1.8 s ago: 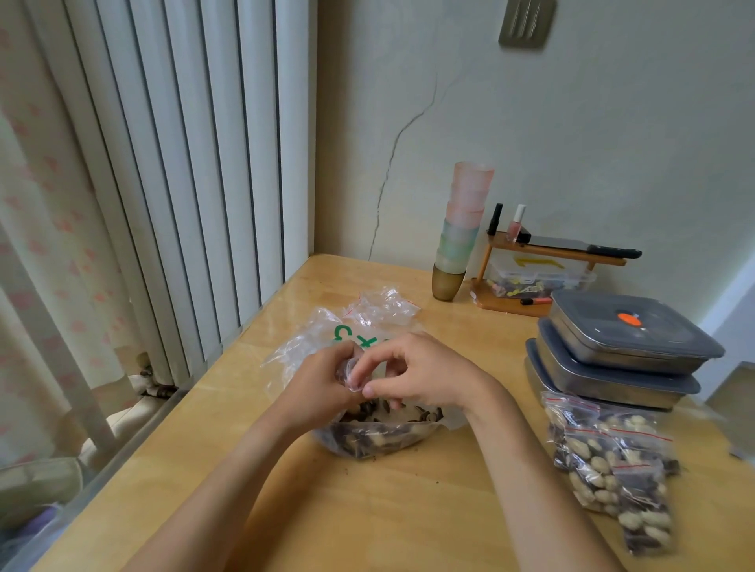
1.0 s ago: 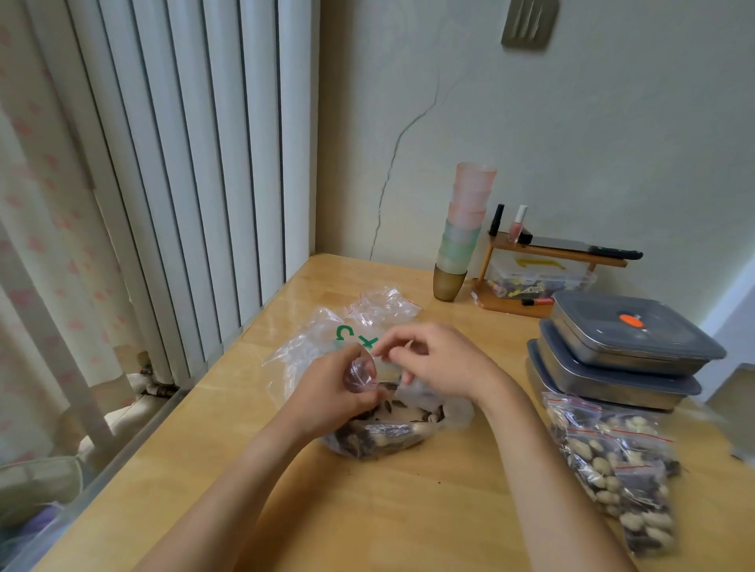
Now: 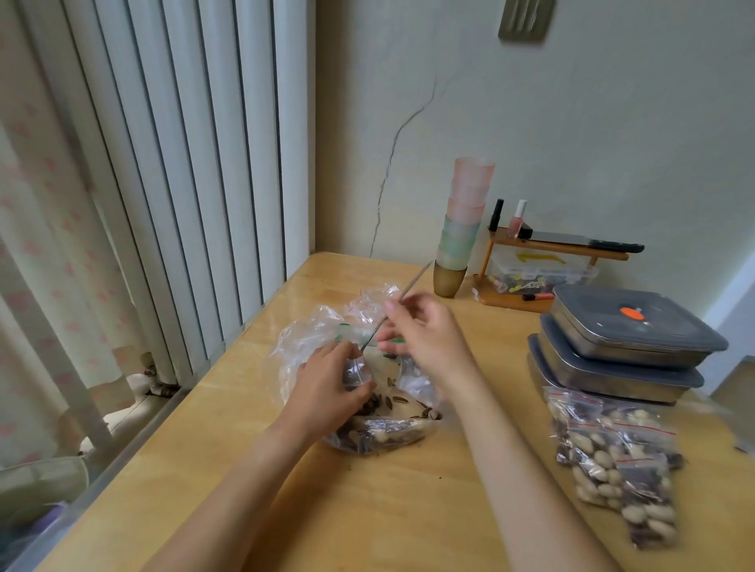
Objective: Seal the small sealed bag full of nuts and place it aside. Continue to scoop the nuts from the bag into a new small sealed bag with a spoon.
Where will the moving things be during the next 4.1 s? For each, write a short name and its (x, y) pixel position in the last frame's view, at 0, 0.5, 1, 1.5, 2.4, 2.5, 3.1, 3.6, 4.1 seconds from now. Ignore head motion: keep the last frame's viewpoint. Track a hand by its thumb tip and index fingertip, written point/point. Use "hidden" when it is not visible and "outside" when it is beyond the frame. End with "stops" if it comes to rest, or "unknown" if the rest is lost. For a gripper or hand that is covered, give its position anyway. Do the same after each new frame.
long metal spoon: (390, 311) (455, 299) (455, 305) (426, 329) (406, 321) (406, 324) (417, 330) (389, 325) (434, 332)
large clear plastic bag of nuts with green print: (375, 392) (379, 371) (376, 362) (370, 361) (356, 373) (357, 373) (364, 373) stops
small clear zip bag, filled with nuts: (355, 373) (359, 358) (354, 360) (353, 364) (332, 362) (331, 362) (341, 370) (341, 365) (350, 366)
left hand: (376, 380)/(364, 365) (352, 361)/(352, 342) (351, 367)/(349, 340) (353, 368)/(347, 341) (336, 364)/(326, 351) (336, 363)/(326, 358) (346, 371)/(333, 359) (352, 371)/(341, 366) (369, 370)/(354, 359)
right hand: (386, 303)/(387, 314) (454, 295)/(445, 315) (456, 306)/(451, 306) (422, 326)/(410, 319) (399, 321)/(404, 349) (397, 322)/(398, 349) (429, 301)/(422, 326) (393, 301)/(392, 330) (456, 321)/(438, 328)

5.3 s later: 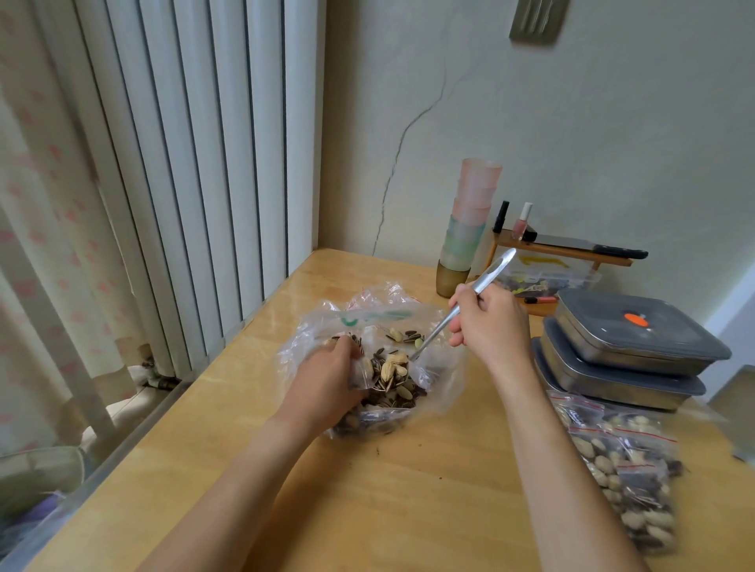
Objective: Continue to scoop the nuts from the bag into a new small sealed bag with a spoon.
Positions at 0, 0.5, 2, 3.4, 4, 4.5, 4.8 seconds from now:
long metal spoon: (447, 318) (460, 320) (459, 312) (450, 295) (435, 296) (434, 292) (439, 292)
small clear zip bag, filled with nuts: (360, 373) (359, 371) (366, 363) (369, 364) (369, 363) (371, 357) (373, 357)
left hand: (365, 390)/(357, 352) (375, 380)/(360, 353) (394, 395)/(371, 346) (397, 382)/(374, 340) (398, 381)/(372, 337) (401, 375)/(372, 328) (402, 374)/(382, 330)
right hand: (469, 288)/(456, 306) (485, 290)/(470, 306) (478, 284)/(463, 299) (460, 262)/(454, 285) (442, 262)/(439, 282) stops

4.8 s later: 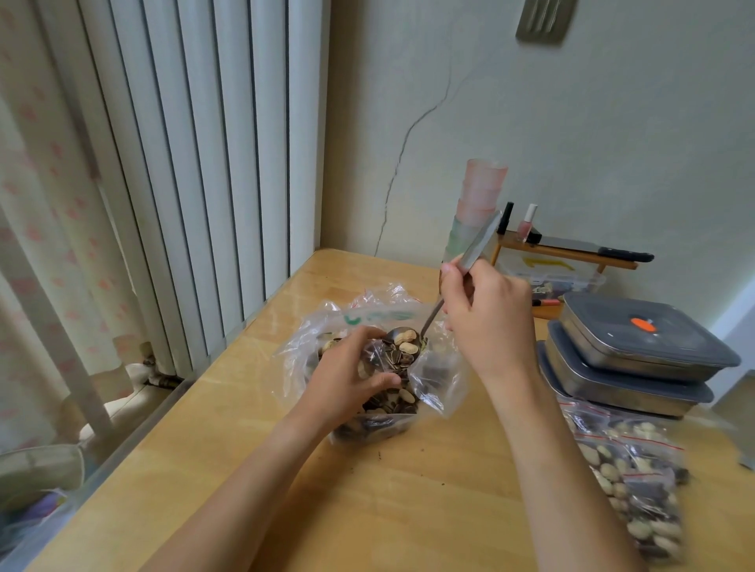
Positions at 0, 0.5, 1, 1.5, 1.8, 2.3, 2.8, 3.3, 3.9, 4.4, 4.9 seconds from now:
long metal spoon: (444, 295) (410, 287) (419, 287) (405, 284) (409, 286) (432, 305) (433, 326) (392, 320) (415, 346) (450, 339) (474, 326)
small clear zip bag, filled with nuts: (375, 360) (376, 356) (371, 350) (369, 345) (370, 351) (349, 340) (349, 338) (346, 332) (347, 338) (349, 339) (368, 352)
left hand: (404, 377)/(385, 333) (407, 373)/(377, 327) (404, 360)/(372, 321) (399, 349)/(362, 310) (402, 355)/(369, 319) (365, 334)/(344, 310) (365, 334)/(344, 310) (363, 329)/(343, 303) (363, 332)/(343, 309) (361, 329)/(342, 306) (380, 371)/(365, 316)
right hand: (452, 261)/(448, 282) (403, 269)/(417, 278) (426, 260)/(432, 275) (409, 263)/(415, 274) (417, 259)/(424, 273) (442, 275)/(442, 298) (438, 284)/(439, 305) (392, 299)/(392, 311) (426, 328)/(415, 345) (473, 315)/(461, 331) (502, 299)/(484, 319)

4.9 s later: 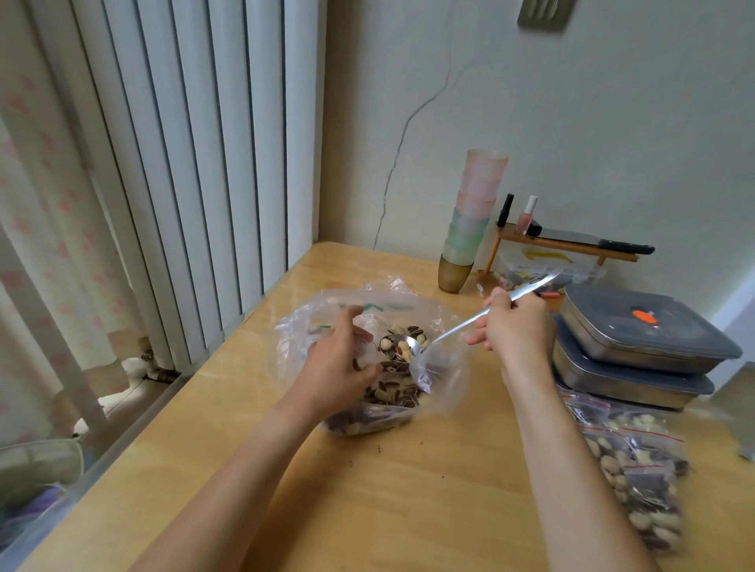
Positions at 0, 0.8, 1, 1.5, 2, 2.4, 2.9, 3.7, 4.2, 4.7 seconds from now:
long metal spoon: (474, 318) (455, 291) (413, 289) (392, 284) (415, 288) (440, 305) (415, 322) (409, 349) (475, 304) (418, 284)
small clear zip bag, filled with nuts: (367, 346) (372, 354) (370, 351) (361, 343) (356, 342) (345, 336) (340, 330) (343, 333) (367, 347) (364, 346)
left hand: (379, 365)/(364, 309) (396, 367)/(367, 306) (398, 362)/(363, 307) (388, 346)/(346, 305) (385, 342)/(345, 305) (364, 328)/(347, 309) (354, 315)/(339, 301) (361, 320)/(343, 304) (393, 357)/(364, 309) (388, 351)/(356, 306)
right hand: (502, 292)/(484, 312) (473, 258)/(464, 281) (415, 258)/(417, 279) (393, 263)/(395, 264) (430, 253)/(425, 268) (458, 270)/(448, 291) (420, 279)/(425, 312) (433, 304)/(424, 328) (511, 267)/(491, 285) (433, 253)/(429, 268)

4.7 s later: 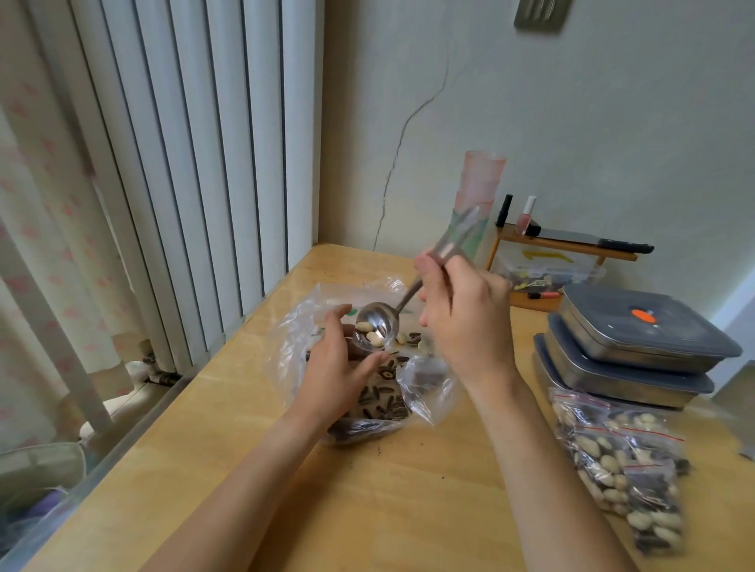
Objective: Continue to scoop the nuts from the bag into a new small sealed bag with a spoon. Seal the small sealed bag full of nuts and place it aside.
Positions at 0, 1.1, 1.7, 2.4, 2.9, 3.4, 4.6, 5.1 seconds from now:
long metal spoon: (416, 285) (433, 322) (419, 336) (428, 330) (397, 354) stops
small clear zip bag, filled with nuts: (363, 348) (359, 349) (360, 353) (374, 355) (374, 359) (380, 353) outside (679, 466)
left hand: (387, 352)/(355, 307) (379, 345)/(370, 334) (376, 340)/(369, 342) (367, 344)/(376, 345) (364, 333)/(369, 323) (371, 324)/(377, 321) (687, 521)/(658, 446) (629, 480)/(608, 437)
right hand: (430, 254)/(427, 269) (460, 290)/(447, 312) (407, 333)/(397, 357) (399, 328)/(387, 341) (384, 337)/(386, 341) (385, 323)/(387, 327) outside (692, 430)/(681, 433)

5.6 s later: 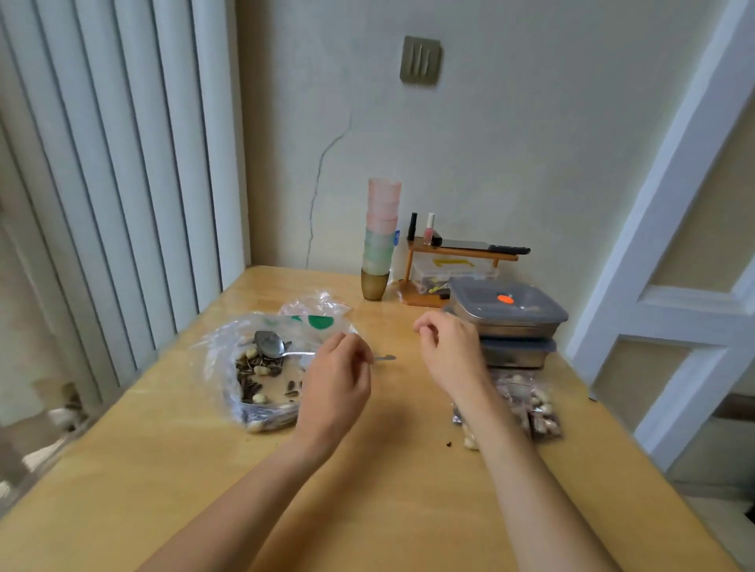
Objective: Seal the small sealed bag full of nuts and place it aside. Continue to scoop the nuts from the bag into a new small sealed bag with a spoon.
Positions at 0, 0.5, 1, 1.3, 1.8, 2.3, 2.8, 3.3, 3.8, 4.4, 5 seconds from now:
long metal spoon: (313, 354) (313, 354) (313, 354) (313, 354) (313, 354) (313, 354) (313, 354) (313, 354) (322, 341) (326, 319) (356, 294)
large clear plastic bag of nuts with green print: (269, 375) (288, 372) (279, 371) (277, 373) (277, 373) (277, 373) (277, 373) (277, 373) (277, 373) (282, 366) (284, 328)
small clear zip bag, empty: (302, 308) (302, 308) (298, 310) (293, 306) (285, 338) (288, 354) (274, 348) (271, 358) (265, 351) (261, 352) (260, 327)
left hand: (358, 364)/(366, 363) (284, 369)/(279, 356) (276, 357)/(275, 350) (260, 323)/(273, 327) (278, 338)/(267, 325) (306, 356)/(285, 325) (291, 348)/(281, 330) (288, 360)/(266, 335) (281, 349)/(251, 320) (262, 349)/(239, 320) (250, 330)/(233, 300)
right hand: (430, 324)/(417, 325) (333, 311)/(327, 300) (312, 314)/(311, 328) (300, 310)/(296, 315) (299, 324)/(291, 337) (282, 328)/(292, 345) (270, 335)/(264, 348) (334, 337)/(324, 341) (347, 344)/(348, 331) (326, 307)/(313, 328) (349, 275)/(350, 294)

